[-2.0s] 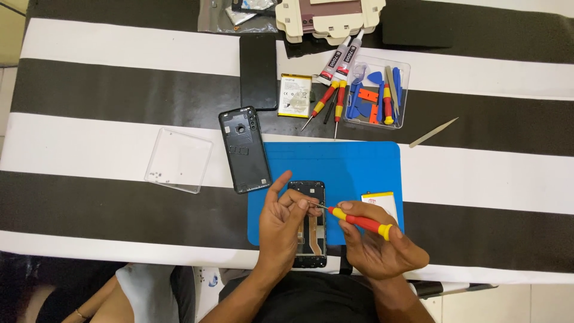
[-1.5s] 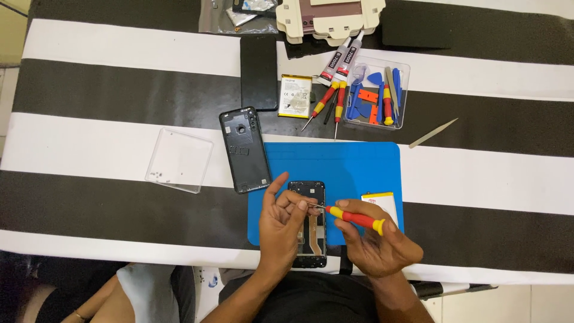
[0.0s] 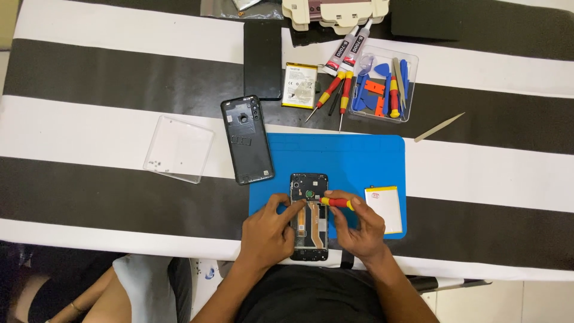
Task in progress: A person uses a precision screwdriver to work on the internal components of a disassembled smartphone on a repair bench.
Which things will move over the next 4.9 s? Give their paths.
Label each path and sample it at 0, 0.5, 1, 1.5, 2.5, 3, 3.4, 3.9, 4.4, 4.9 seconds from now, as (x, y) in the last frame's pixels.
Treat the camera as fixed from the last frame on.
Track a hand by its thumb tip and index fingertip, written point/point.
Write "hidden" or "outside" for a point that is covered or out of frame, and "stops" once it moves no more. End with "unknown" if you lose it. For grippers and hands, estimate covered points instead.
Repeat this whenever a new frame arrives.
red and yellow precision screwdriver: (335, 202) (334, 203) (334, 203) (331, 203) (340, 198) (342, 198) (340, 199) (340, 198) (323, 207) (254, 187)
right hand: (333, 212)/(351, 197) (332, 213)/(348, 199) (332, 213)/(348, 200) (329, 214)/(345, 202) (337, 207)/(360, 187) (338, 207)/(362, 192) (337, 208)/(361, 191) (338, 208)/(359, 189) (325, 216)/(327, 212) (310, 211)/(303, 202)

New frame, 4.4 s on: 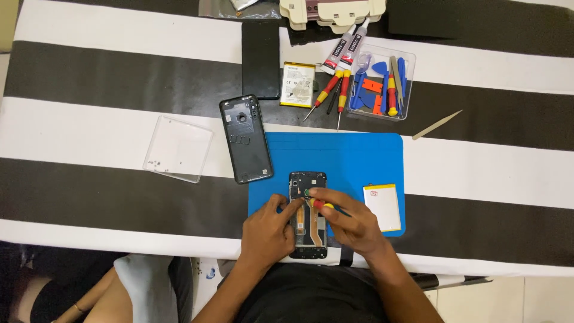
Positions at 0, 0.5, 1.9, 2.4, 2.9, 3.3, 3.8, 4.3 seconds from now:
red and yellow precision screwdriver: (321, 205) (253, 186) (353, 160) (334, 163) (330, 168) (322, 176) (327, 178) (321, 175)
opened smartphone with exposed internals: (308, 215) (308, 215) (309, 216) (311, 195) stops
left hand: (284, 223)/(300, 200) (286, 224)/(299, 202) (300, 215)/(288, 181) (300, 197)/(301, 175) (298, 198)/(305, 181) stops
right hand: (324, 215)/(324, 211) (308, 210)/(301, 200) (350, 168)/(371, 141) (330, 168)/(344, 151) (327, 171)/(339, 156) (320, 179)/(324, 170) (333, 177)/(328, 173) (320, 182)/(319, 175)

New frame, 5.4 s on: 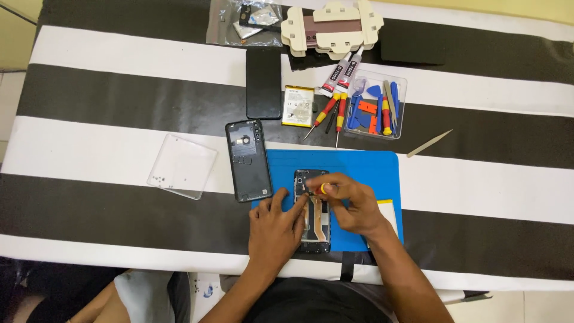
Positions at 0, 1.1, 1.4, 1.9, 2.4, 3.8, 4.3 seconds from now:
left hand: (300, 214)/(305, 195) (300, 214)/(305, 195) (299, 214)/(305, 195) (313, 199)/(308, 180) (320, 189)/(314, 197) (326, 190)/(320, 192) (315, 188)/(308, 197)
right hand: (325, 194)/(324, 191) (329, 192)/(324, 189) (330, 189)/(327, 190) (326, 181)/(326, 191) (322, 187)/(321, 197) (324, 190)/(327, 193) (319, 192)/(324, 197)

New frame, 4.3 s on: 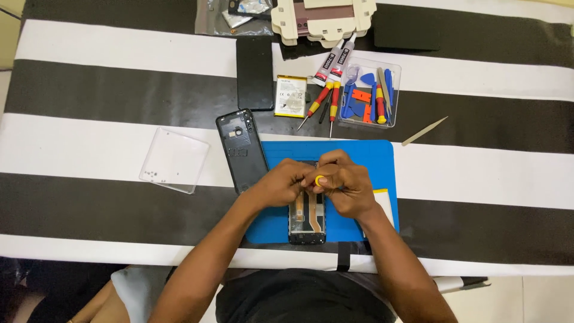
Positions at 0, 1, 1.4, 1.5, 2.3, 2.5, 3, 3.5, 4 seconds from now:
red and yellow precision screwdriver: (318, 181) (315, 180) (316, 179) (315, 179) (340, 166) (354, 170) (358, 166) (359, 165) (350, 195)
left hand: (310, 180)/(302, 190) (308, 178)/(309, 189) (287, 174)/(294, 161) (278, 184)/(286, 174) (272, 213)/(293, 201) (214, 202)/(228, 184) (176, 174)/(177, 174) (176, 172)/(174, 166) (270, 180)/(267, 176)
right hand: (313, 184)/(318, 188) (308, 185)/(313, 188) (311, 178)/(317, 186) (313, 178)/(319, 188) (337, 171)/(354, 166) (350, 171)/(367, 166) (356, 169)/(370, 157) (360, 169)/(374, 154) (348, 198)/(389, 187)

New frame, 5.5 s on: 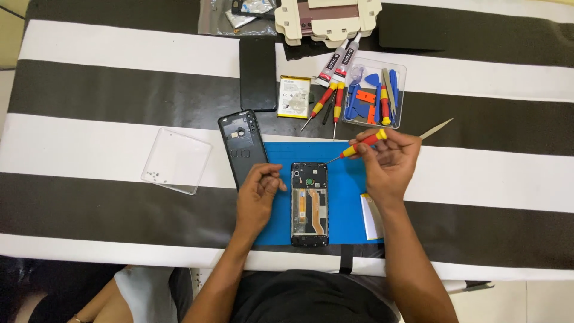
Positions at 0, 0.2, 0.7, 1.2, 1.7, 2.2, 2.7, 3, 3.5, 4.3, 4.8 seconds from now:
red and yellow precision screwdriver: (361, 145) (359, 149) (343, 172) (337, 178) (336, 180) (338, 179) (340, 177) (337, 180) (332, 184) (331, 186) (329, 180)
left hand: (274, 177)/(279, 167) (277, 178)/(283, 165) (291, 177)/(283, 157) (293, 181)/(283, 159) (291, 180)/(282, 158) (292, 181)/(278, 154) (291, 177)/(278, 153) (288, 175)/(283, 151) (284, 174)/(284, 154) (288, 175)/(281, 155) (286, 172)/(279, 153)
right hand: (362, 144)/(389, 130) (359, 149)/(384, 133) (346, 174)/(379, 162) (337, 180)/(369, 173) (335, 182)/(367, 175) (339, 181)/(370, 174) (341, 181)/(374, 174) (336, 184)/(370, 179) (329, 188)/(364, 185) (324, 191)/(354, 185) (330, 186)/(358, 179)

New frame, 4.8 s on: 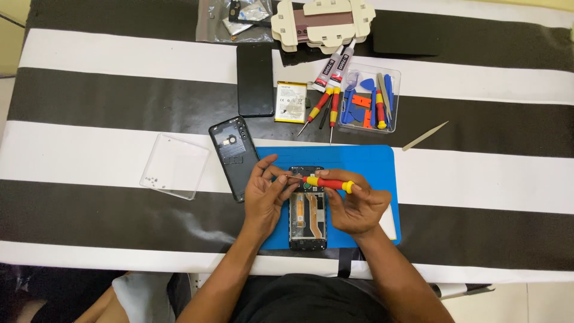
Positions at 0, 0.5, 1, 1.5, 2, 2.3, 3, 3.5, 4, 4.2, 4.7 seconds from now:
red and yellow precision screwdriver: (326, 183) (335, 178) (315, 183) (313, 186) (311, 186) (310, 186) (308, 188) (308, 188) (304, 191) (300, 188) (304, 186)
left hand: (284, 176)/(276, 157) (277, 186)/(278, 170) (283, 221)/(292, 203) stops
right hand: (327, 189)/(353, 182) (336, 183)/(361, 175) (317, 192)/(326, 178) (315, 197)/(322, 182) (312, 197)/(320, 184) (310, 192)/(320, 184) (308, 192)/(317, 185) (308, 196)/(315, 187) (305, 198)/(307, 189) (303, 197)/(304, 190) (306, 195)/(313, 183)

